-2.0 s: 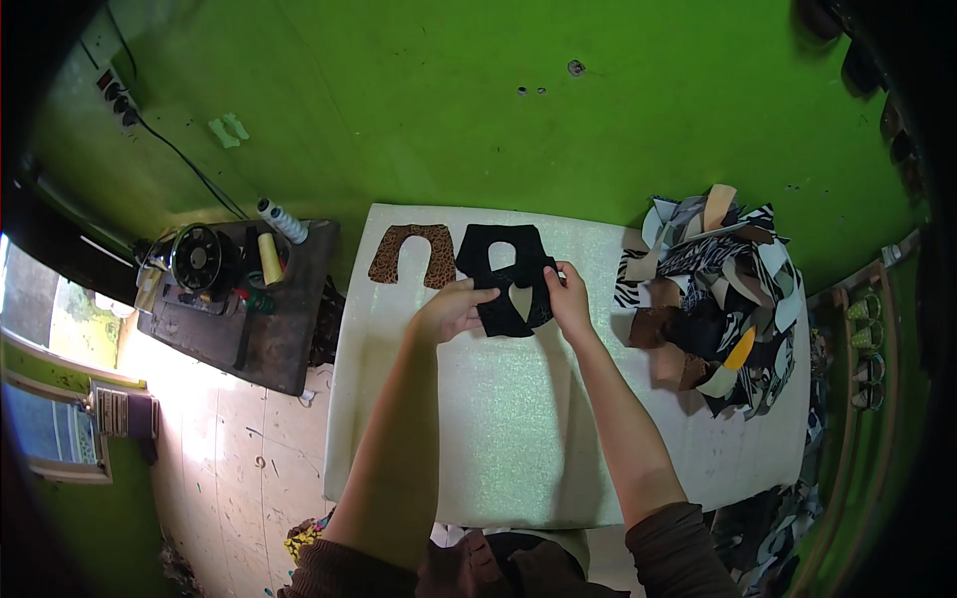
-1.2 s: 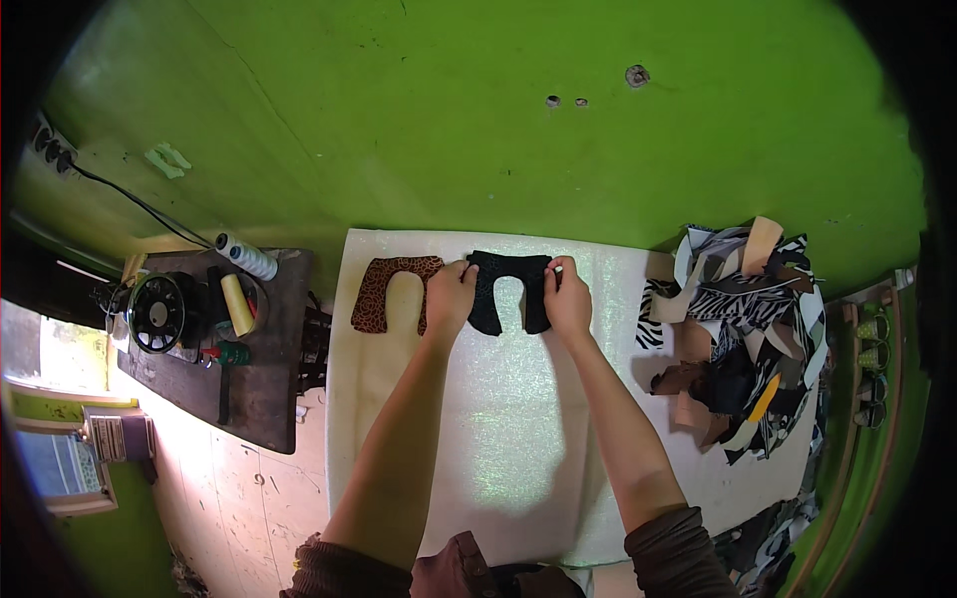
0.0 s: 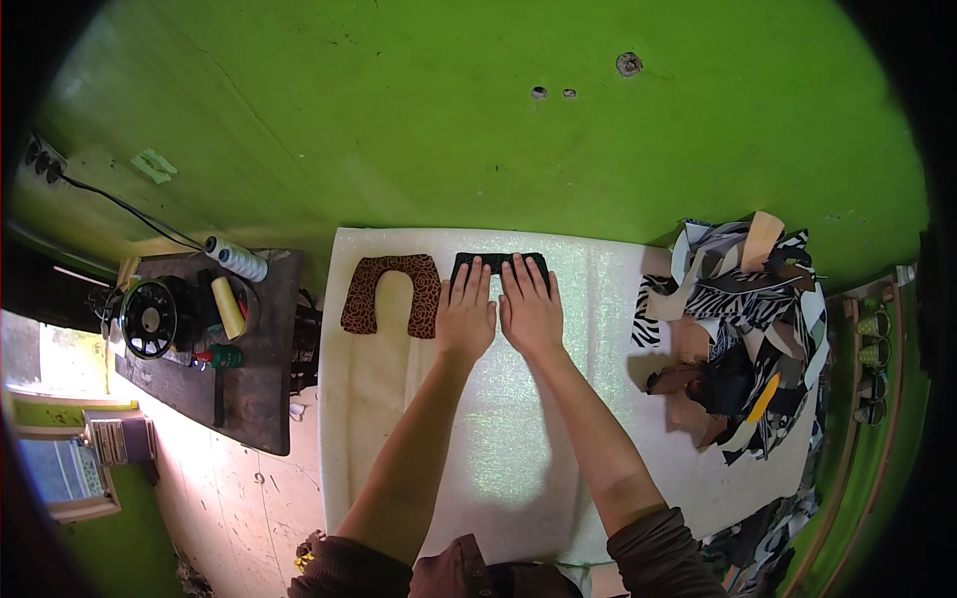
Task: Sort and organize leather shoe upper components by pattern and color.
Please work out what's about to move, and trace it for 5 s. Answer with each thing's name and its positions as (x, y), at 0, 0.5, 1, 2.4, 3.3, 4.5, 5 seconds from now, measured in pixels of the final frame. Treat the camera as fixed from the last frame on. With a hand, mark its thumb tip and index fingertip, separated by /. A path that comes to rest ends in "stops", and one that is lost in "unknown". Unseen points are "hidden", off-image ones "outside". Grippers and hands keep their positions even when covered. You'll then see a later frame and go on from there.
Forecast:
leopard and brown shoe upper: hidden hidden hidden (725, 409) (583, 443) (592, 425) (593, 430)
left hand: (491, 302)/(485, 267) (508, 330)/(502, 291) (595, 391)/(601, 361) (717, 421)/(713, 406) (566, 451)/(551, 428) (575, 438)/(567, 422) (575, 437)/(569, 428)
right hand: (505, 298)/(507, 266) (514, 332)/(518, 296) (607, 415)/(613, 395) (737, 421)/(737, 408) (610, 444)/(613, 427) (605, 430)/(610, 418) (607, 431)/(614, 419)

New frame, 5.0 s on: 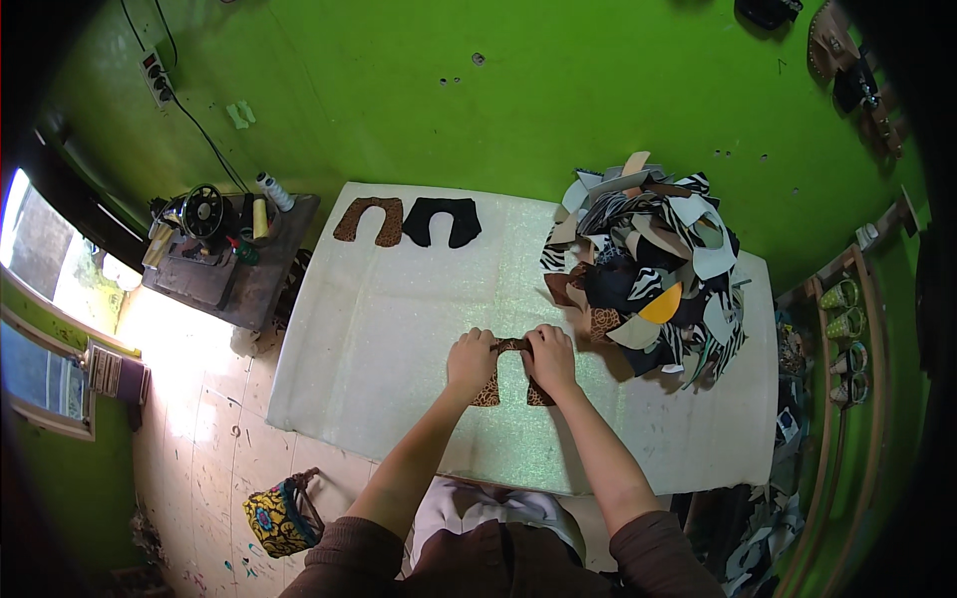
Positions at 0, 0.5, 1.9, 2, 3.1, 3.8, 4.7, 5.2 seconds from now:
leopard and brown shoe upper: (510, 345) (511, 350) (369, 230) (369, 224) (371, 200) stops
leopard-print shoe upper: hidden hidden (532, 360) (532, 360) (532, 360) (532, 360) (510, 359) (509, 326)
left hand: (494, 351)/(489, 342) (491, 354)/(483, 349) (348, 255)/(354, 254) (348, 251)/(353, 251) (355, 234)/(345, 216) (376, 265)/(367, 241) (499, 367)/(496, 350) (498, 343)/(492, 341)
right hand: (525, 352)/(529, 338) (532, 365)/(537, 357) (407, 250)/(400, 249) (405, 247)/(398, 246) (399, 241)/(412, 224) (378, 268)/(385, 251) (528, 365)/(529, 347) (542, 328)/(557, 304)

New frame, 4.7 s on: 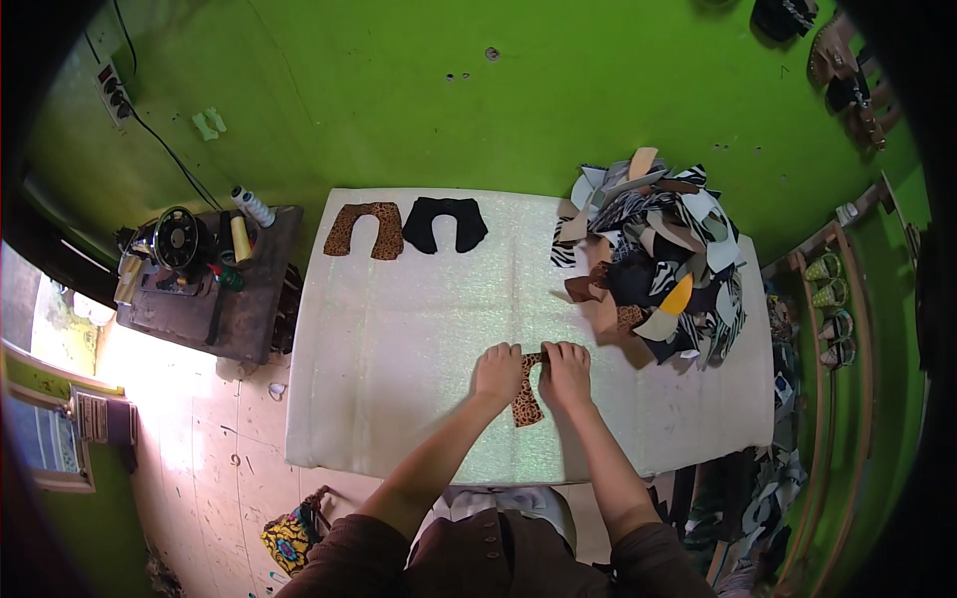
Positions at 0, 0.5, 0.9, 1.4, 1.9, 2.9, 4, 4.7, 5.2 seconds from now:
leopard-print shoe upper: (531, 360) (529, 329) (530, 331) (518, 293) (531, 308) (538, 306) (396, 279) (376, 220) (373, 214)
brown leather shoe upper: hidden (585, 287) (585, 287) (614, 262) (554, 316) (545, 310) (416, 285) hidden hidden
left hand: (519, 369)/(514, 352) (520, 347)/(512, 344) (526, 312)/(527, 310) (501, 279)/(525, 283) (496, 276)/(539, 293) (542, 308)/(541, 310) (379, 312)/(378, 319) (349, 242)/(349, 241) (351, 233)/(347, 225)
right hand: (549, 364)/(548, 346) (568, 330)/(582, 305) (598, 289)/(607, 272) (616, 261)/(612, 255) (557, 313)/(551, 308) (551, 337)/(540, 315) (429, 303)/(425, 299) (410, 250)/(410, 239) (404, 246)/(404, 229)

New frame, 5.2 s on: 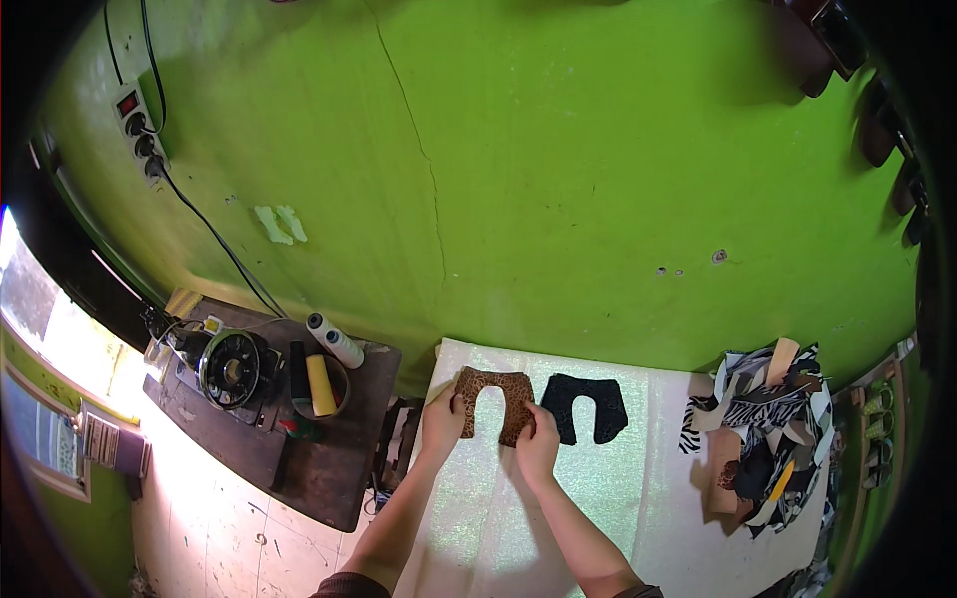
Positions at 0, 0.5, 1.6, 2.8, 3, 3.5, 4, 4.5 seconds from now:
leopard and brown shoe upper: hidden hidden hidden (737, 498) (742, 491) (754, 471) (707, 514) (690, 525)
left hand: (462, 397)/(454, 382) (483, 398)/(472, 364) (560, 471)/(563, 444) (716, 468)/(726, 461) (726, 471)/(730, 468) (741, 483)/(734, 474) (704, 521)/(701, 511) (674, 535)/(676, 526)
right hand: (529, 425)/(529, 403) (497, 399)/(496, 375) (559, 479)/(569, 457) (755, 493)/(758, 477) (757, 490)/(763, 472) (761, 470)/(755, 461) (714, 527)/(731, 491) (705, 521)/(704, 517)

